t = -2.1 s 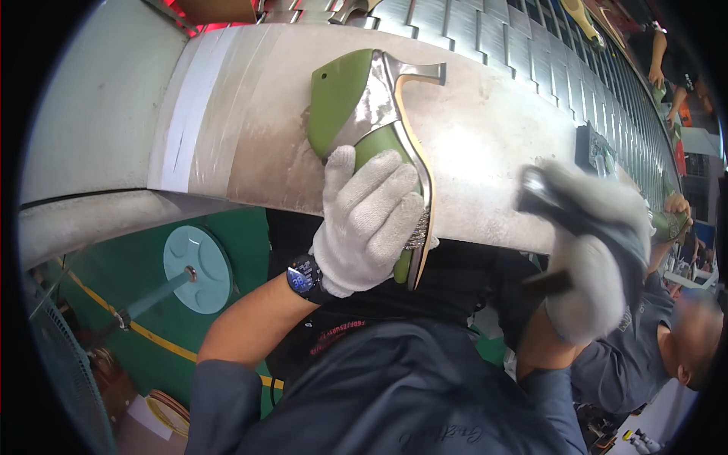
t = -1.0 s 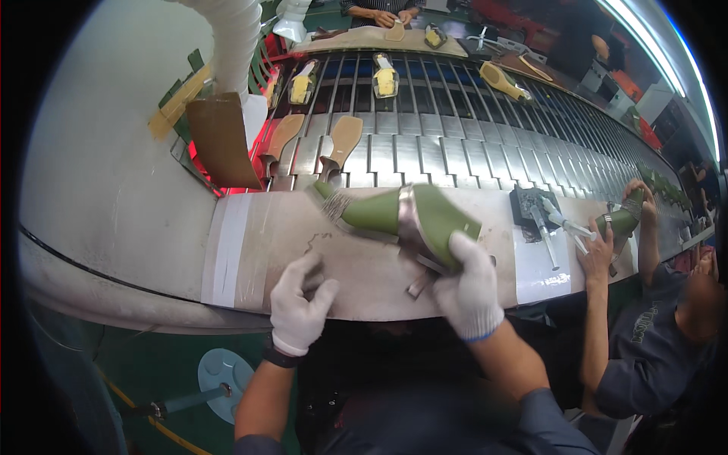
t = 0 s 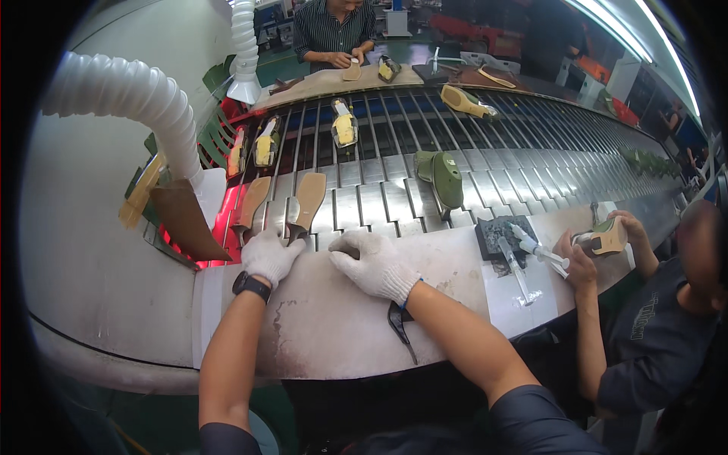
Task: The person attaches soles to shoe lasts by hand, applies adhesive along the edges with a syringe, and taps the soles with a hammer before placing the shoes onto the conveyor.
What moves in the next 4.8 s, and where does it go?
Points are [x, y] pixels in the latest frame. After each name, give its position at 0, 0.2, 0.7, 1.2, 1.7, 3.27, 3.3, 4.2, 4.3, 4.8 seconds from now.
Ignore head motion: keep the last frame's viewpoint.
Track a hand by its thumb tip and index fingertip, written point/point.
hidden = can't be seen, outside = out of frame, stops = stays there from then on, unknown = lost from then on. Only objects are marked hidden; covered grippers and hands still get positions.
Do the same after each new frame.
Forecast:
green lasted shoe with silver straps: [344, 124] [344, 124] [344, 124] [340, 120] [257, 230] [269, 303] stops
tan sole with silver heel: [307, 202] [315, 193] [362, 205] [369, 204] [365, 207] [360, 283] [359, 283] [376, 359] [378, 363] [405, 286]
left hand: [296, 242]/[277, 234] [304, 221]/[293, 216] [327, 162]/[312, 157] [353, 140]/[325, 126] [265, 278]/[224, 241] [263, 339]/[228, 322] [263, 339]/[228, 323] [377, 406]/[375, 410] [377, 412]/[374, 418] [249, 344]/[226, 326]
right hand: [336, 254]/[338, 247] [335, 243]/[340, 217] [360, 221]/[360, 220] [363, 235]/[362, 226] [361, 214]/[380, 199] [357, 283]/[369, 318] [356, 283]/[367, 317] [401, 404]/[399, 384] [393, 401]/[390, 389] [378, 310]/[371, 309]

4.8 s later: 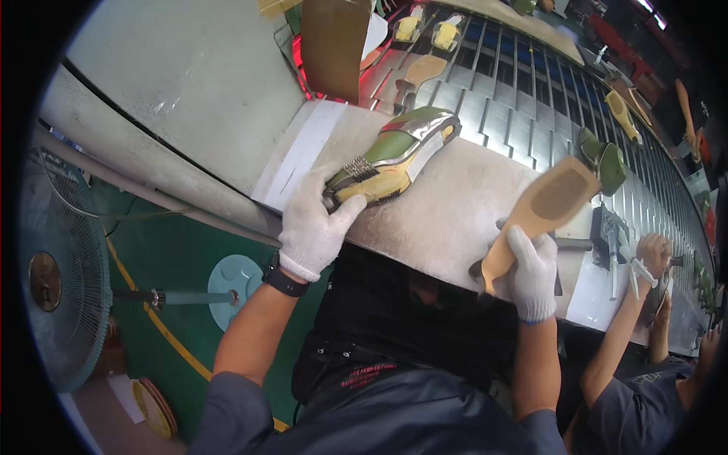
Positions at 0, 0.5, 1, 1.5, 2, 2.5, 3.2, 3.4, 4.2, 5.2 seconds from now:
green lasted shoe with silver straps: [392, 159] [377, 132] [475, 208] [479, 222] [479, 228] [484, 231] [495, 213] [493, 203] [399, 242] [442, 212]
tan sole with silver heel: [535, 222] [534, 235] [517, 296] [481, 266] [477, 271] [479, 276] [519, 221] [509, 224] [395, 287] [406, 254]
left hand: [353, 195]/[335, 165] [376, 100]/[366, 67] [504, 173]/[513, 122] [523, 280]/[523, 166] [506, 270]/[524, 169] [494, 239]/[532, 176] [508, 138]/[533, 111] [487, 175]/[518, 115] [385, 204]/[370, 194] [388, 243]/[390, 207]
right hand: [514, 228]/[501, 224] [543, 228]/[522, 216] [514, 309]/[479, 292] [468, 287]/[453, 254] [461, 287]/[443, 277] [470, 285]/[449, 268] [530, 219]/[503, 204] [520, 226]/[493, 209] [375, 314]/[395, 303] [430, 260]/[445, 253]

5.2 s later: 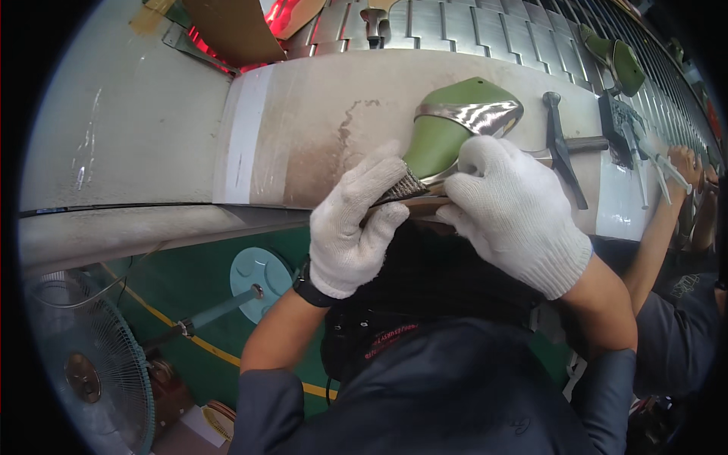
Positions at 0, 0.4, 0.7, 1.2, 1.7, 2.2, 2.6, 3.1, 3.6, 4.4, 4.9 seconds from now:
green lasted shoe with silver straps: [449, 142] [453, 145] [459, 139] [435, 171] [418, 186] [417, 184] [434, 165] [460, 166] [459, 165] [464, 165] [465, 148]
tan sole with silver heel: [423, 207] [436, 195] [440, 188] [465, 194] [436, 215] [435, 212] [442, 177] [492, 179] [493, 172] [496, 177] [476, 157]
left hand: [398, 200]/[387, 155] [416, 197]/[420, 169] [438, 181]/[430, 157] [490, 107]/[484, 74] [368, 63]/[447, 96] [371, 67]/[455, 103] [413, 52]/[438, 60] [466, 59]/[470, 53] [485, 83]/[496, 55] [493, 88]/[501, 56] [440, 185]/[425, 129]
right hand: [454, 205]/[470, 193] [460, 203]/[471, 179] [474, 191]/[483, 174] [547, 175]/[570, 104] [444, 191]/[436, 155] [440, 176]/[434, 142] [491, 94]/[483, 77] [484, 88]/[498, 80] [472, 108]/[477, 100] [467, 116]/[476, 98] [491, 157]/[488, 99]

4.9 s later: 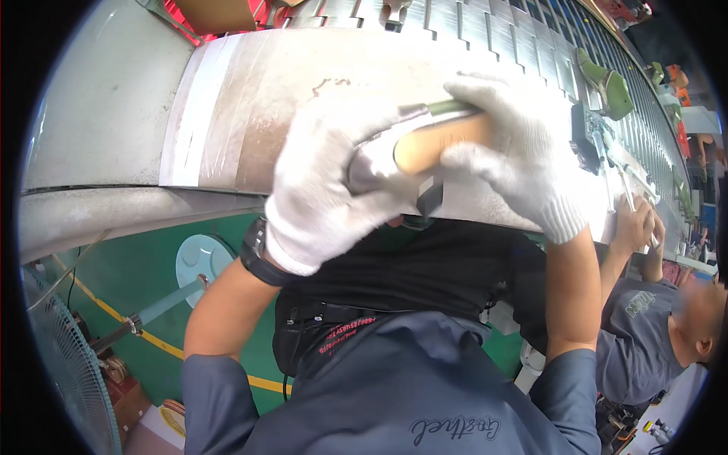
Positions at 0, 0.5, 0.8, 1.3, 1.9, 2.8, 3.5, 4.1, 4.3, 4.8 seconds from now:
green lasted shoe with silver straps: [427, 134] [425, 148] [424, 148] [419, 152] [442, 122] [460, 120] [456, 113] [455, 120] [457, 116] [446, 121]
tan sole with silver heel: [438, 144] [428, 169] [424, 176] [412, 196] [454, 150] [471, 140] [476, 123] [472, 122] [475, 123] [453, 142]
dark cobbler's hammer: [536, 147] [536, 147] [536, 147] [537, 147] [538, 147] [573, 87] [558, 62] [537, 157] [515, 179] [490, 209]
left hand: [395, 171]/[386, 109] [404, 203]/[402, 132] [414, 211]/[411, 141] [424, 215]/[409, 144] [436, 184]/[427, 97] [446, 149]/[474, 68] [444, 148]/[467, 68] [449, 141]/[462, 69] [449, 152]/[464, 68] [424, 188]/[436, 82]
right hand: [453, 146]/[456, 86] [428, 181]/[434, 103] [438, 185]/[431, 114] [441, 181]/[425, 130] [549, 146]/[535, 113] [530, 85]/[515, 71] [525, 54]/[509, 52] [493, 155]/[504, 116] [472, 175]/[497, 136] [440, 211]/[449, 161]

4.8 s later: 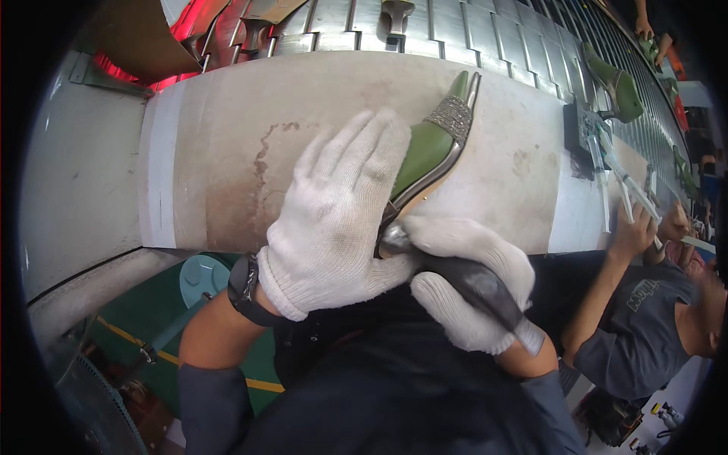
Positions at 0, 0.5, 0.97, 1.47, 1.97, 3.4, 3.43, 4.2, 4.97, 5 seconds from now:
green lasted shoe with silver straps: [421, 165] [421, 160] [429, 153] [428, 151] [381, 92] [329, 182] [330, 182] [336, 185] [347, 188] [343, 188]
tan sole with silver heel: [430, 191] [432, 194] [445, 170] [441, 159] [434, 112] [379, 189] [379, 190] [384, 184] [398, 186] [395, 187]
dark cobbler's hammer: [466, 282] [450, 292] [595, 193] [555, 94] [533, 164] [464, 330] [464, 341] [478, 244] [430, 110] [432, 104]
left hand: [400, 239]/[404, 119] [395, 235]/[403, 118] [446, 171]/[438, 85] [436, 161]/[434, 89] [454, 180]/outside [394, 243]/[371, 223] [396, 245]/[370, 224] [386, 251]/[376, 253] [399, 259]/[394, 263] [398, 259]/[393, 262]
right hand: [413, 277]/[421, 229] [410, 275]/[414, 245] [575, 177]/[559, 133] [517, 61]/[497, 55] [508, 134]/[497, 128] [425, 324]/[434, 298] [424, 336]/[431, 313] [440, 264]/[437, 219] [384, 130]/[384, 107] [383, 126]/[383, 106]

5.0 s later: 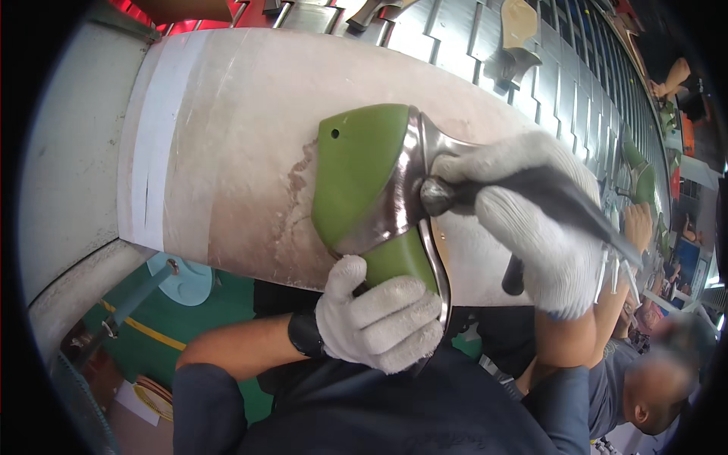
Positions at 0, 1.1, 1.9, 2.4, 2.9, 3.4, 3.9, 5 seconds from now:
green lasted shoe with silver straps: [383, 225] [382, 221] [384, 227] [420, 237] [430, 304] [445, 300] [437, 295] [432, 293]
tan sole with silver heel: [441, 239] [441, 245] [436, 242] [464, 256] [460, 324] [475, 311] [474, 312] [469, 300]
dark cobbler's hammer: [529, 193] [532, 215] [538, 283] [526, 251] [528, 245] stops
green-tipped adhesive syringe: [627, 268] [627, 268] [627, 268] [627, 268] [627, 268] [635, 276] [510, 380] [493, 372]
left hand: [424, 307]/[434, 324] [432, 301]/[433, 301] [427, 297]/[433, 293] [460, 307]/[460, 294] [439, 362]/[456, 358] [447, 349]/[482, 362] [449, 350]/[475, 363] [450, 350]/[474, 366]
right hand: [475, 198]/[471, 165] [482, 220]/[457, 193] [502, 287]/[492, 254] [539, 242]/[551, 221] [592, 274]/[603, 257] [638, 266]/[638, 250] outside/[513, 351] [472, 446]/[480, 375]

